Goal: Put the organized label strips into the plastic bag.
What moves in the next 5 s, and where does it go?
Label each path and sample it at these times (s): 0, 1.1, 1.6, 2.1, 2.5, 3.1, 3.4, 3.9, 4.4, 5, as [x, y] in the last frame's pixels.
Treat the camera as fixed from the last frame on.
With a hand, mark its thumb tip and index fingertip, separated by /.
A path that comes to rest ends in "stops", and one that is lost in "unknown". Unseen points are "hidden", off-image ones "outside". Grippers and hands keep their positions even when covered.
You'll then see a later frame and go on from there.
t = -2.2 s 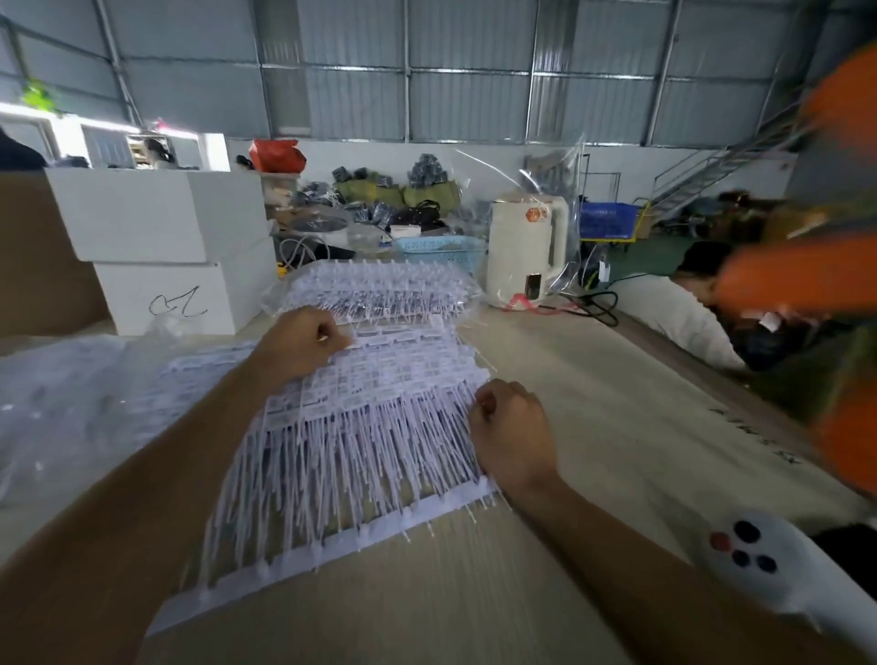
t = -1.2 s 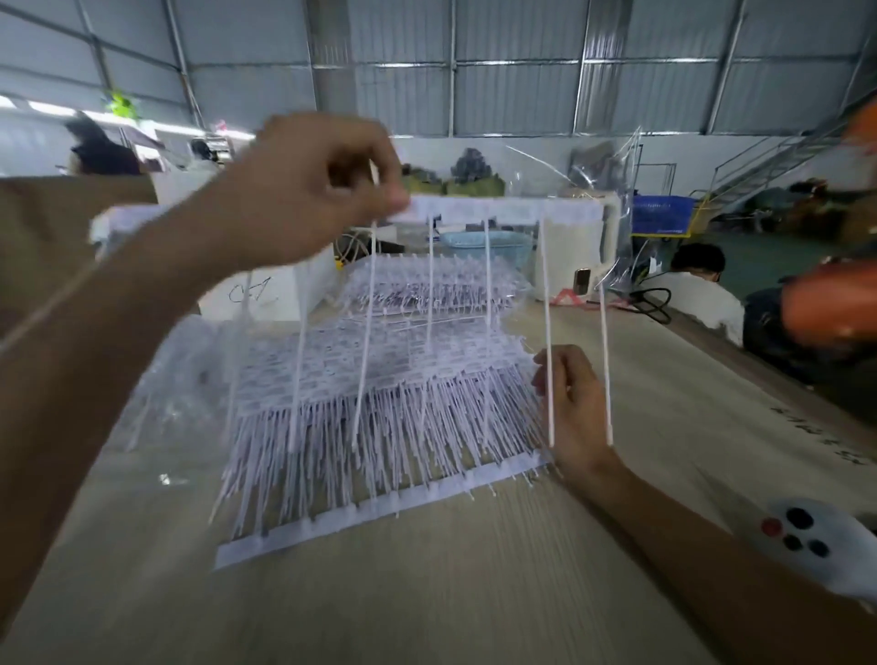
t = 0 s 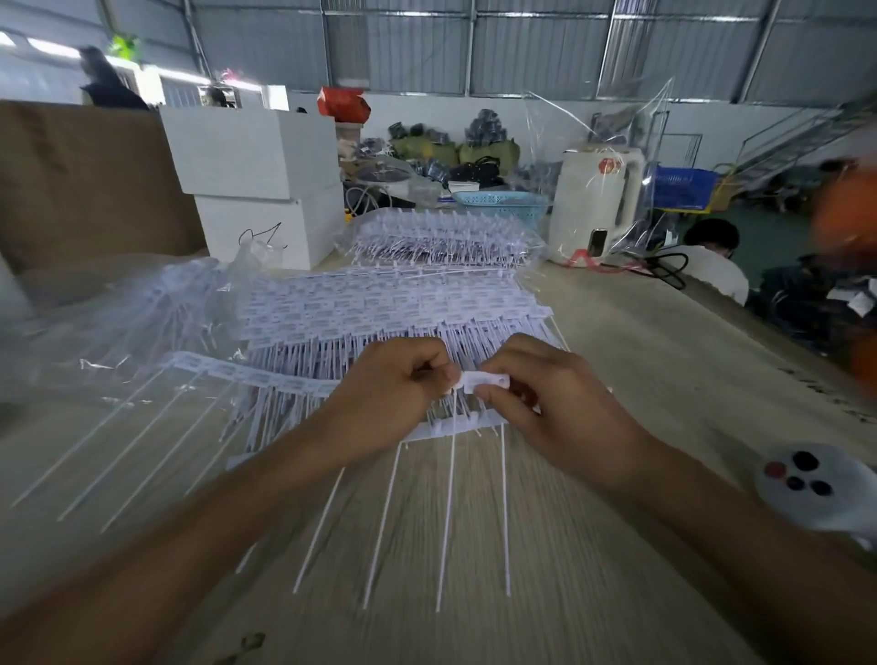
white label strip with strings: [349, 391] [363, 378] [360, 382] [359, 394] [336, 403] [341, 396] [349, 406] [363, 416] [377, 401] [369, 428]
bunch of white string labels: hidden hidden hidden hidden hidden [534, 328] [523, 333] [505, 340] [524, 330] [592, 280]
left hand: [454, 368]/[441, 392] [480, 373]/[475, 338] [462, 358]/[456, 380] [450, 361]/[445, 393] [458, 367]/[428, 395] [442, 382]/[465, 377] [456, 382]/[454, 377] [467, 390]/[474, 391] [452, 362]/[437, 400] [466, 381]/[434, 411]
right hand: [482, 388]/[489, 392] [490, 334]/[481, 356] [482, 364]/[494, 383] [475, 373]/[487, 387] [517, 351]/[518, 350] [517, 331]/[510, 307] [518, 328]/[524, 353] [485, 353]/[531, 401] [491, 362]/[505, 381] [569, 291]/[553, 289]

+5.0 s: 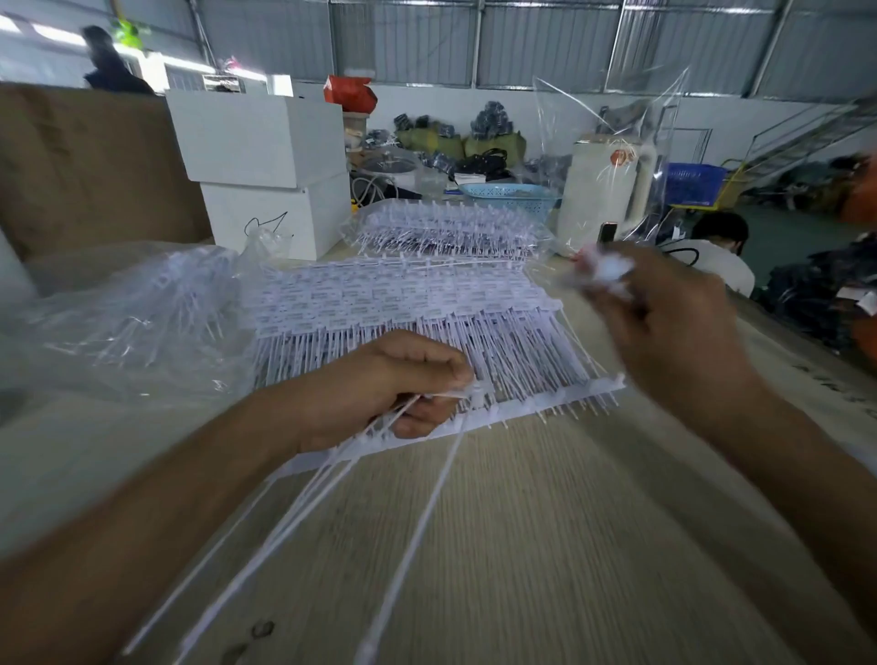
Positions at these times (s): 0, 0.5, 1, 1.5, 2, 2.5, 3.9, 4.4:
white label strip with strings: [377, 418] [385, 415] [357, 417] [383, 387] [402, 385] [373, 411] [391, 407] [395, 406]
bunch of white string labels: [606, 271] [601, 270] [579, 288] [534, 311] [515, 307] [522, 309] [567, 279] [554, 284]
left hand: [475, 373]/[443, 403] [456, 392]/[483, 386] [436, 400]/[457, 404] [464, 374]/[464, 373] [459, 359]/[450, 393] [455, 387]/[436, 416] [454, 375]/[448, 406] [464, 379]/[449, 404]
right hand: [582, 283]/[565, 281] [566, 284]/[549, 285] [548, 310]/[524, 333] [510, 336]/[513, 382] [493, 363]/[508, 391] [534, 320]/[536, 336] [538, 305]/[532, 336] [529, 311]/[509, 307]

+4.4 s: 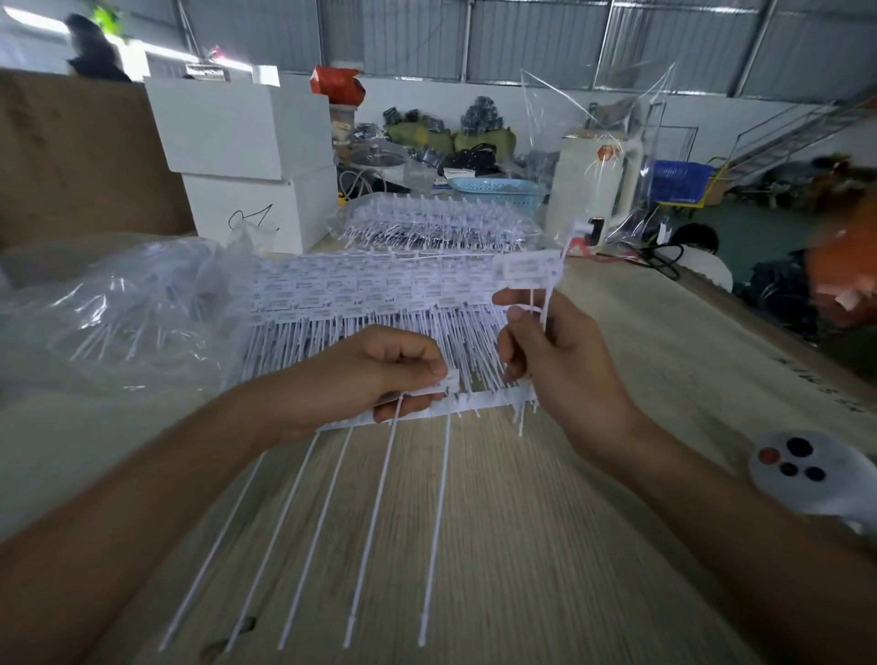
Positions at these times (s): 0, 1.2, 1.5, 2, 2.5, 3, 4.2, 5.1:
white label strip with strings: [381, 399] [409, 377] [406, 379] [378, 423] [388, 399] [392, 400] [406, 381] [367, 406]
bunch of white string labels: [541, 277] [520, 294] [501, 303] [628, 220] [600, 206] [589, 236] [507, 300] [463, 368]
left hand: [451, 372]/[435, 397] [456, 348]/[454, 346] [445, 351]/[446, 359] [452, 405]/[451, 414] [431, 414]/[450, 378] [441, 413]/[454, 378] [451, 364]/[464, 357] [428, 370]/[423, 394]
right hand: [516, 304]/[496, 300] [481, 331]/[508, 360] [480, 356]/[490, 369] [588, 252]/[591, 265] [568, 255]/[538, 273] [546, 276]/[537, 275] [472, 338]/[507, 374] [494, 352]/[501, 370]

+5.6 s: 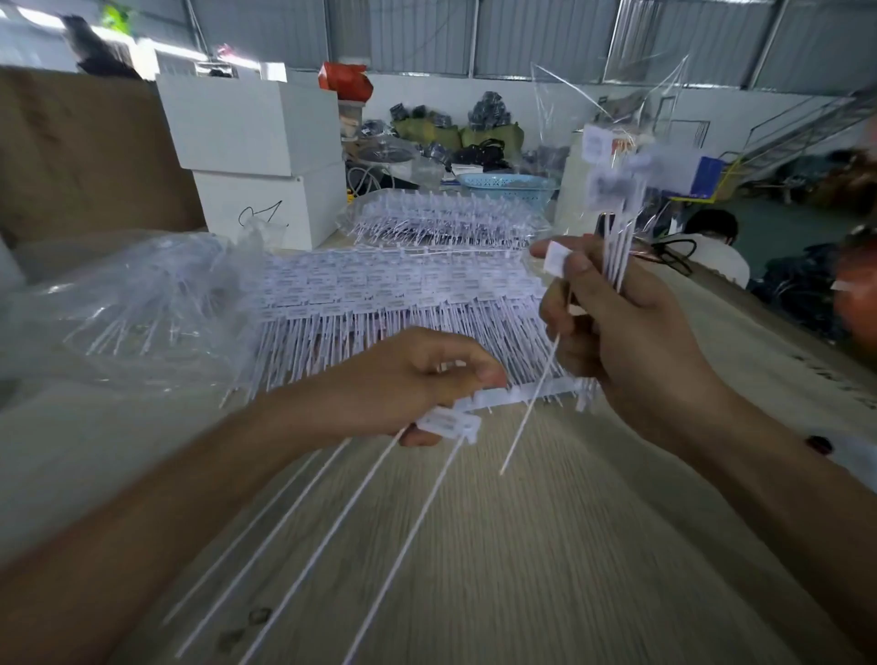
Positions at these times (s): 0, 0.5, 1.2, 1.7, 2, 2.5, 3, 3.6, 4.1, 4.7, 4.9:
white label strip with strings: [418, 420] [439, 414] [439, 363] [443, 344] [442, 337] [397, 370] [456, 322] [466, 333] [471, 328] [453, 335] [458, 343]
bunch of white string labels: [623, 199] [544, 245] [515, 281] [545, 256] [518, 266] [474, 361] [604, 212] [607, 205] [579, 228] [552, 253] [530, 265]
left hand: [491, 372]/[501, 393] [496, 366]/[487, 411] [487, 371]/[470, 337] [467, 325]/[469, 338] [468, 318]/[469, 347] [439, 350]/[474, 328] [516, 356]/[513, 330] [530, 351]/[527, 358] [483, 344]/[515, 323] [472, 345]/[483, 320] [478, 348]/[474, 347]
right hand: [573, 256]/[537, 254] [495, 296]/[471, 332] [477, 334]/[502, 376] [484, 318]/[488, 348] [480, 328]/[475, 332] [521, 329]/[502, 322] [534, 266]/[524, 309] [526, 266]/[517, 277] [537, 271]/[519, 308] [526, 289]/[509, 330] [489, 310]/[494, 337]

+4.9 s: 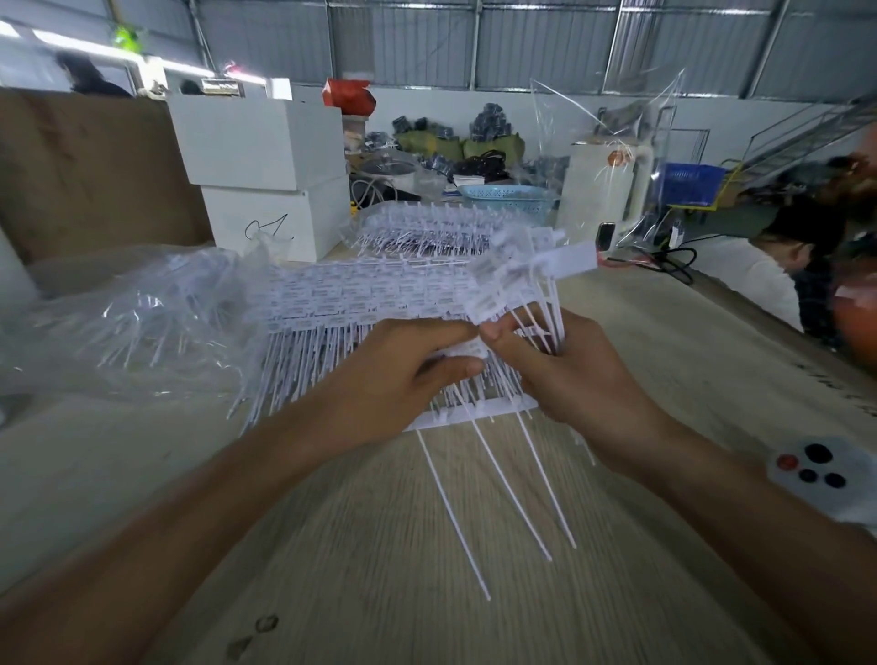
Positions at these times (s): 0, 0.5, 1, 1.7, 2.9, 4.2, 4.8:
white label strip with strings: [459, 354] [466, 365] [456, 372] [426, 328] [438, 299] [459, 330] [458, 297]
bunch of white string labels: [528, 278] [526, 286] [507, 314] [583, 250] [563, 263] [522, 346] [553, 266]
left hand: [478, 358]/[474, 358] [477, 357]/[466, 369] [456, 361]/[459, 377] [429, 328]/[447, 316] [428, 299]/[450, 283] [462, 318]/[470, 329] [466, 316]/[483, 280]
right hand: [489, 322]/[493, 348] [494, 352]/[493, 354] [481, 374]/[484, 376] [546, 289]/[552, 308] [532, 294]/[511, 333] [546, 332]/[533, 342] [517, 295]/[499, 349]

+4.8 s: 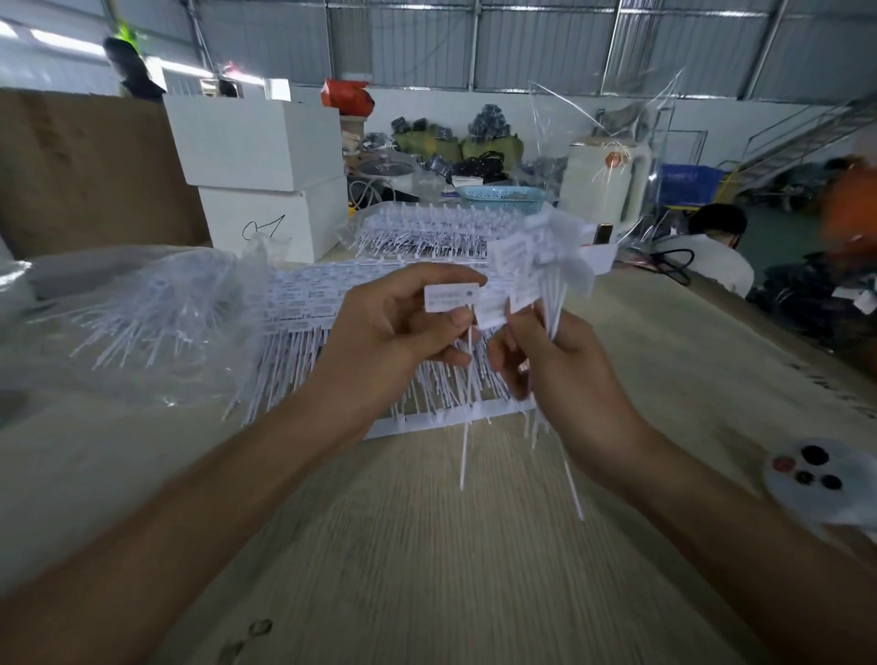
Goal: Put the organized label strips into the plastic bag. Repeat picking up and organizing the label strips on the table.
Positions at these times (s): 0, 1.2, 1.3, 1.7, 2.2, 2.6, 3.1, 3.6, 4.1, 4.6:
bunch of white string labels: [548, 267] [565, 266] [540, 308] [486, 297] [321, 176] [60, 267] [131, 336] [135, 294] [201, 282] [168, 288]
clear plastic bag with labels: [148, 318] [148, 318] [148, 318] [148, 318] [148, 318] [148, 318] [87, 301] [127, 289] [107, 263] [125, 253]
left hand: [462, 318]/[478, 282] [522, 337]/[503, 287] [513, 348]/[499, 310] [508, 347]/[518, 327] [353, 202]/[374, 252] [55, 289]/[80, 339] [99, 381]/[125, 403] [151, 284]/[170, 295] [245, 289]/[244, 291] [227, 297]/[214, 271]
right hand: [512, 296]/[495, 350] [515, 280]/[500, 331] [496, 310]/[484, 354] [475, 348]/[447, 370] [402, 400]/[394, 412] [301, 406]/[291, 399] [198, 275]/[194, 275] [242, 257]/[260, 284] [215, 262]/[214, 272] [219, 267]/[215, 216]

